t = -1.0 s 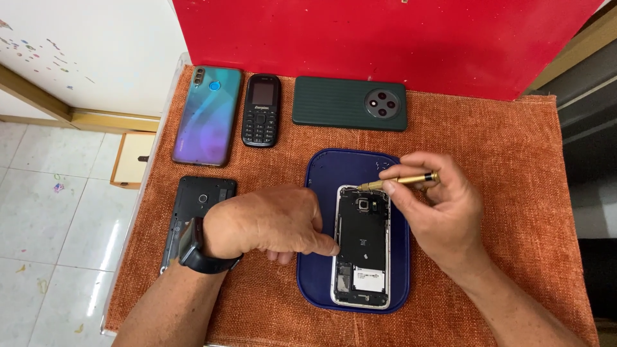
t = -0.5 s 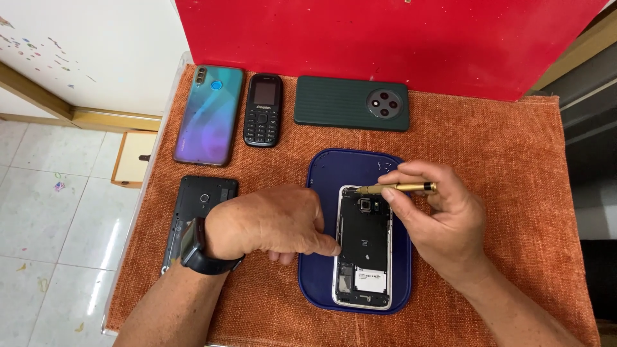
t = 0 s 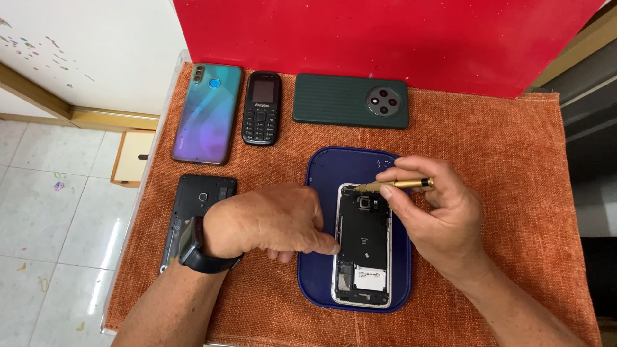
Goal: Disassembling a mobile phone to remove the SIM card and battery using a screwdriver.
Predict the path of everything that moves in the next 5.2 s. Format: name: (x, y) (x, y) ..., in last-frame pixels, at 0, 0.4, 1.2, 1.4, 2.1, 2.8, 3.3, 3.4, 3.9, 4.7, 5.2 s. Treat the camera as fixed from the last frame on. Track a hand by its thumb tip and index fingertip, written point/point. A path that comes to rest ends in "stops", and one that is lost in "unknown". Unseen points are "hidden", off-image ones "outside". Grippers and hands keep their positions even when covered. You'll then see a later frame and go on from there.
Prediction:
gold precision screwdriver: (393, 184) (358, 174) (356, 169) hidden hidden hidden (363, 167) (364, 165) (365, 165) (362, 174) (370, 170)
left hand: (336, 251)/(295, 258) (341, 244)/(302, 254) (344, 242)/(298, 255) (344, 240)/(300, 253) (351, 236)/(299, 247) (349, 236)/(298, 255) (349, 236)/(298, 253) (349, 235)/(296, 253) (347, 236)/(295, 254) (350, 232)/(305, 247) (352, 232)/(305, 252)
right hand: (381, 188)/(395, 163) (355, 184)/(328, 152) (342, 169)/(337, 148) (345, 174)/(316, 144) (349, 172)/(327, 143) (347, 171)/(334, 151) (343, 174)/(333, 153) (347, 174)/(336, 150) (345, 176)/(345, 150) (360, 174)/(327, 158) (346, 161)/(348, 145)

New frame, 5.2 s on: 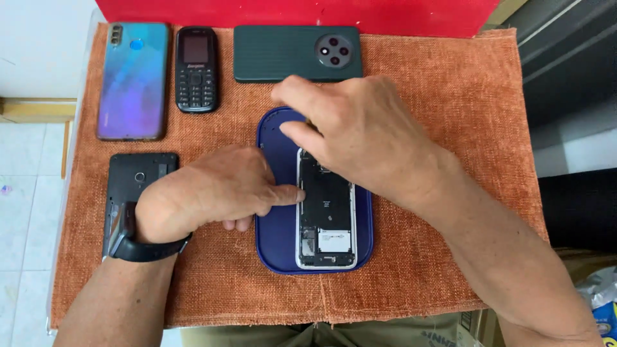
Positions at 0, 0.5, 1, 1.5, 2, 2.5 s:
gold precision screwdriver: (311, 125) (299, 131) hidden hidden hidden hidden
left hand: (306, 196)/(255, 223) (307, 184)/(258, 217) (306, 170)/(262, 181) (278, 210)/(298, 172) (270, 227)/(299, 176) (270, 207)/(291, 166)
right hand: (285, 119)/(283, 99) (294, 131)/(255, 116) (290, 124)/(283, 111) (305, 126)/(269, 122) (291, 122)/(297, 119) (294, 133)/(279, 120)

